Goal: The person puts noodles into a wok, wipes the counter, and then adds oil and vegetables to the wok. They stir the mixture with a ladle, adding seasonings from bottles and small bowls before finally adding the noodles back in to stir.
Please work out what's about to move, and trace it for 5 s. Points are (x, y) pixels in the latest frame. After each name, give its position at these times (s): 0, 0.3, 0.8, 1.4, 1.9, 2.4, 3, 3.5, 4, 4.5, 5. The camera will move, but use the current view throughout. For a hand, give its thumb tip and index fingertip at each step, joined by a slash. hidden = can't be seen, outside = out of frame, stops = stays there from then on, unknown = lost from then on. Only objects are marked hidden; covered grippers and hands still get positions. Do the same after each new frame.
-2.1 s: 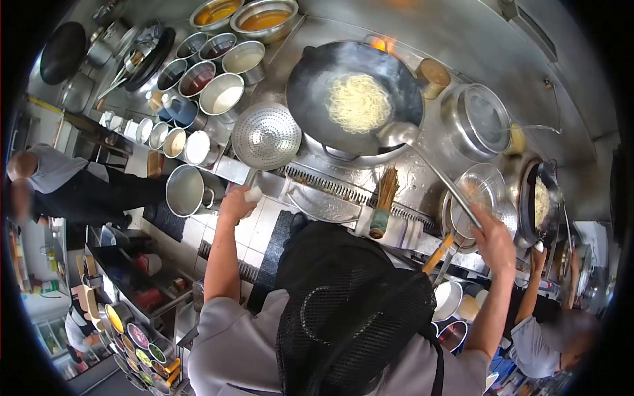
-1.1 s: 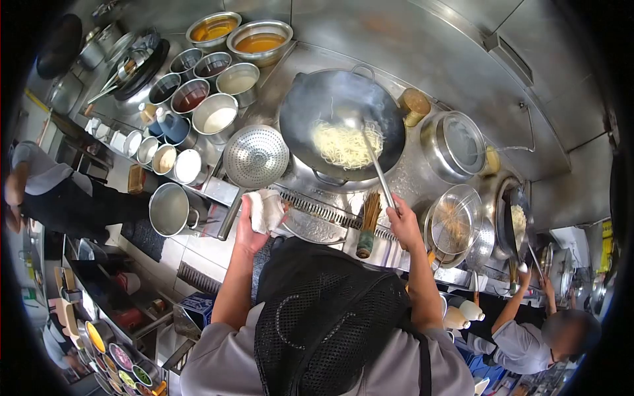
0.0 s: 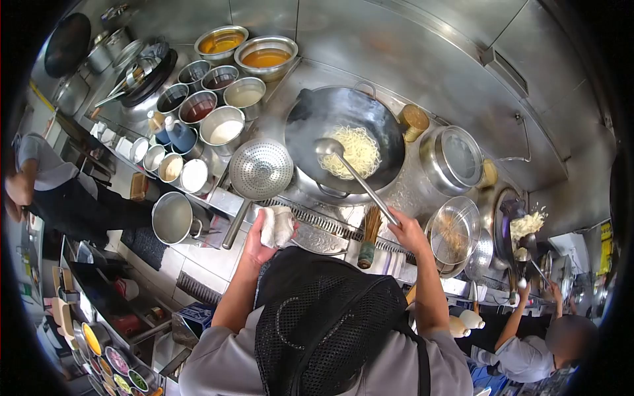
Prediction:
large black wok: (345, 140) (345, 140) (345, 140) (345, 140) (345, 140) (345, 140) (345, 140) (345, 140) (350, 144) (343, 153) (331, 144)
long steel ladle: (363, 183) (400, 194) (410, 216) (398, 231) (398, 231) (398, 231) (398, 231) (406, 227) (420, 157) (382, 118) (336, 75)
white cloth: (277, 226) (283, 223) (295, 225) (302, 216) (299, 219) (305, 222) (301, 221) (324, 188) (318, 200) (292, 219) (282, 224)
pile of pale noodles: (351, 152) (344, 149) (345, 149) (345, 149) (345, 149) (345, 149) (345, 149) (345, 149) (343, 147) (302, 165) (274, 167)
left hand: (261, 206)/(287, 208) (277, 211)/(292, 210) (288, 207)/(305, 210) (300, 200)/(314, 205) (291, 200)/(308, 205) (298, 201)/(316, 209) (294, 202)/(310, 207) (319, 175)/(328, 179) (322, 193)/(325, 188) (296, 209)/(298, 207) (284, 214)/(293, 210)
right hand: (390, 223)/(391, 206) (410, 243)/(418, 227) (397, 257)/(409, 250) (378, 275)/(395, 265) (378, 275)/(394, 264) (378, 275)/(393, 265) (377, 275)/(392, 263) (385, 268)/(393, 263) (410, 206)/(422, 196) (406, 158)/(413, 143) (377, 102)/(380, 88)

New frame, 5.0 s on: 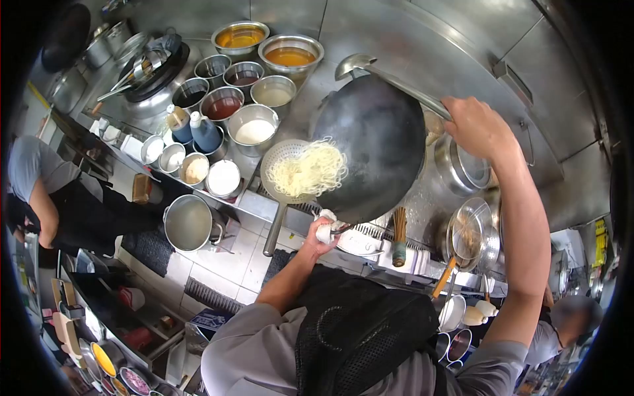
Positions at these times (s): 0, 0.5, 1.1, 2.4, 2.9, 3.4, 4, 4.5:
large black wok: (368, 148) (383, 142) (379, 143) (376, 141) (380, 138) (371, 139) (370, 143) (375, 140)
long steel ladle: (404, 88) (433, 99) (437, 228) (429, 221) stops
white cloth: (325, 228) (342, 219) (367, 196) (355, 198) (353, 194) (359, 192) (362, 196) (318, 217)
pile of pale noodles: (308, 169) (288, 176) stops
bamboo wok brush: (399, 238) (399, 238) (399, 238) (414, 245) (408, 196) (371, 125) (425, 124) (448, 151)
left hand: (327, 217)/(335, 213) (346, 210)/(352, 208) (370, 187)/(370, 185) (361, 200)/(359, 197) (356, 193)/(342, 183) (364, 188)/(353, 187) (366, 190)/(360, 187) (321, 214)/(310, 203)
right hand: (454, 123)/(453, 110) (469, 156)/(472, 136) (422, 260)/(433, 254) (407, 263)/(421, 253) (415, 218)/(416, 197) (365, 135)/(375, 127) (413, 138)/(425, 130) (440, 168)/(451, 162)

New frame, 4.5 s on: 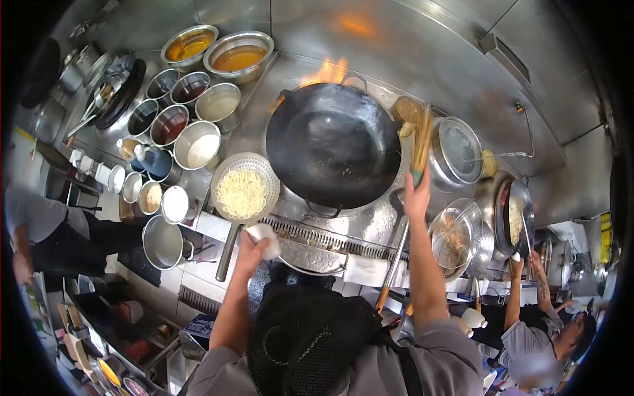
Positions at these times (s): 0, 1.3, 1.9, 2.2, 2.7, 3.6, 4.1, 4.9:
long steel ladle: (400, 247) (288, 86) (184, 80) (184, 68) (241, 105) (329, 204) (326, 209) (321, 219)
bamboo wok brush: (420, 150) (367, 249) stops
left hand: (268, 237)/(258, 224) (231, 256)/(227, 237) (174, 256)/(170, 244) (166, 248)/(161, 235) (183, 260)/(177, 247) (159, 344)/(153, 339) (134, 378)/(131, 380) (129, 395)/outside
right hand: (409, 173)/(425, 163) (309, 152)/(331, 128) (213, 80)/(215, 84) (219, 70)/(221, 75) (302, 132)/(298, 135) (343, 213)/(347, 201) (300, 262)/(300, 249) (347, 225)/(352, 209)

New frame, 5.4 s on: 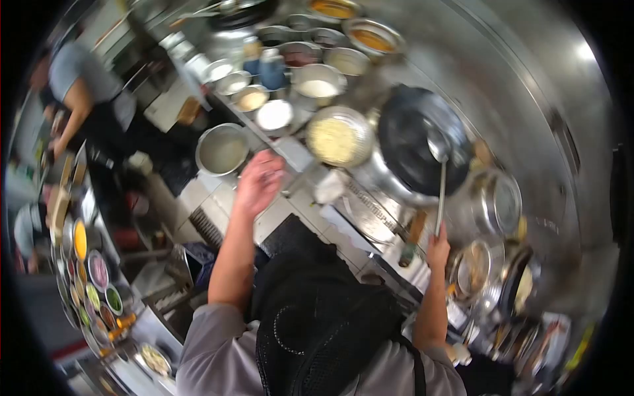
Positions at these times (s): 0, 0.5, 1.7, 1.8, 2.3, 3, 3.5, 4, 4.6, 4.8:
long steel ladle: (442, 188) (440, 183) (441, 198) (443, 210) (446, 198) (465, 197) (447, 160) (343, 56) (337, 48) (376, 65)
handful of sliced red onion: (266, 170) (450, 158) (450, 158) (450, 158) (450, 158) hidden hidden hidden hidden hidden
shallow steel bowl: (156, 360) (156, 360) (163, 355) (161, 342) (319, 177) (459, 125) (313, 95) (155, 326) (139, 343) (139, 343)
chopped mixed vegetables: (156, 360) (156, 360) (164, 354) (162, 342) (309, 171) (424, 147) stops
left hand: (271, 163)/(266, 159) (399, 147)/(393, 136) (172, 358)/(172, 355) (169, 348)/(169, 344) (302, 195)/(297, 178) (437, 125)/(438, 117) (301, 115)/(292, 104) (161, 326)/(165, 323) (153, 267)/(153, 269) (180, 202)/(178, 200)
right hand: (433, 235)/(444, 219) (438, 232)/(446, 217) (459, 235)/(460, 216) (463, 256)/(466, 233) (428, 228)/(442, 217) (464, 253)/(473, 236) (439, 209)/(447, 196) (343, 74)/(348, 69) (338, 60)/(340, 62) (378, 82)/(378, 81)

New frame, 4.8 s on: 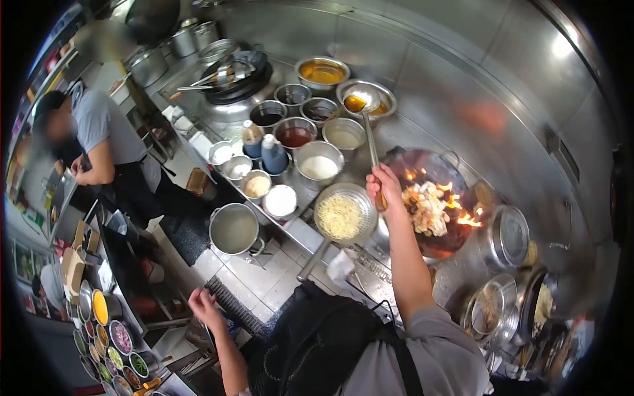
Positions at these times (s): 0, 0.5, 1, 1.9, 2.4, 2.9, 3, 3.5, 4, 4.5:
large black wok: (428, 203) (428, 203) (428, 203) (429, 220) (428, 230) (423, 205) (426, 205) (428, 200) stops
long steel ladle: (371, 147) (450, 229) (488, 265) (460, 296) (463, 283) (470, 283) (471, 284) (323, 267) (251, 257) (240, 265)
white cloth: (341, 265) (344, 260) (364, 253) (414, 270) (418, 277) (412, 257) (411, 255) (287, 337) (216, 360) (212, 354)
chopped mixed vegetables: (427, 208) (427, 208) (433, 223) hidden hidden (412, 212) (418, 208) stops
left hand: (202, 290)/(199, 287) (343, 264)/(334, 251) (373, 249)/(371, 239) (424, 260)/(426, 258) (424, 269)/(425, 269) (419, 245)/(420, 246) (415, 241)/(416, 244) (289, 334)/(286, 319) (218, 358)/(210, 350) (212, 352)/(205, 344)
right hand: (375, 165)/(375, 161) (453, 262)/(459, 246) (508, 308)/(508, 285) (474, 329)/(477, 308) (479, 319)/(479, 299) (467, 339)/(478, 322) (463, 339)/(476, 323) (347, 326)/(351, 307) (261, 278)/(265, 270) (247, 280)/(251, 285)

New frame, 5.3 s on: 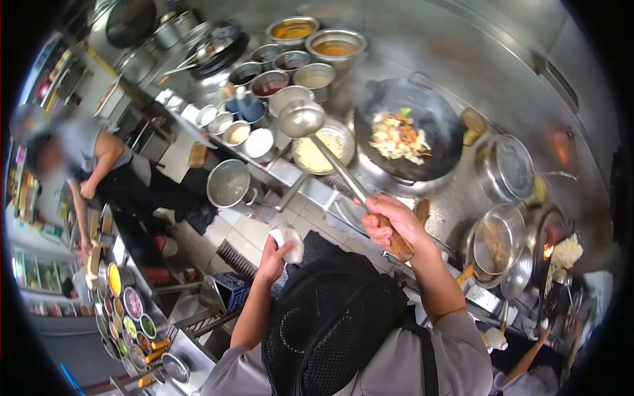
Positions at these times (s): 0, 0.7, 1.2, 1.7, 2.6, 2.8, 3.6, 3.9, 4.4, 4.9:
long steel ladle: (342, 170) (458, 176) (289, 72) (248, 77) (250, 70) (265, 66) (430, 191) (442, 200) (372, 94) (269, 59)
white cloth: (288, 244) (326, 191) (321, 197) (321, 197) (321, 197) (321, 197) (321, 197) (321, 197) (321, 197) hidden
chopped mixed vegetables: (398, 137) (398, 137) (398, 137) (398, 137) (398, 137) (398, 137) (405, 134) (400, 133) (386, 120) (386, 120)
dark sauce squeeze bottle with white cap: (250, 104) (250, 104) (250, 104) (248, 103) (225, 110) (226, 116) (364, 147) (364, 143) (248, 86) (235, 96)
left hand: (290, 239)/(287, 225) (325, 195)/(319, 178) (258, 111)/(231, 104) (257, 104)/(234, 101) (239, 110)/(215, 107) (235, 114)/(216, 106) (381, 149)/(375, 147) (379, 142)/(381, 135) (260, 85)/(237, 79) (236, 91)/(216, 89)
right hand: (372, 198)/(364, 203) (463, 230)/(472, 212) (302, 101)/(309, 90) (252, 87)/(261, 83) (257, 82)/(262, 80) (278, 84)/(282, 83) (433, 247)/(439, 233) (440, 254)/(450, 237) (372, 134)/(379, 123) (271, 74)/(279, 67)

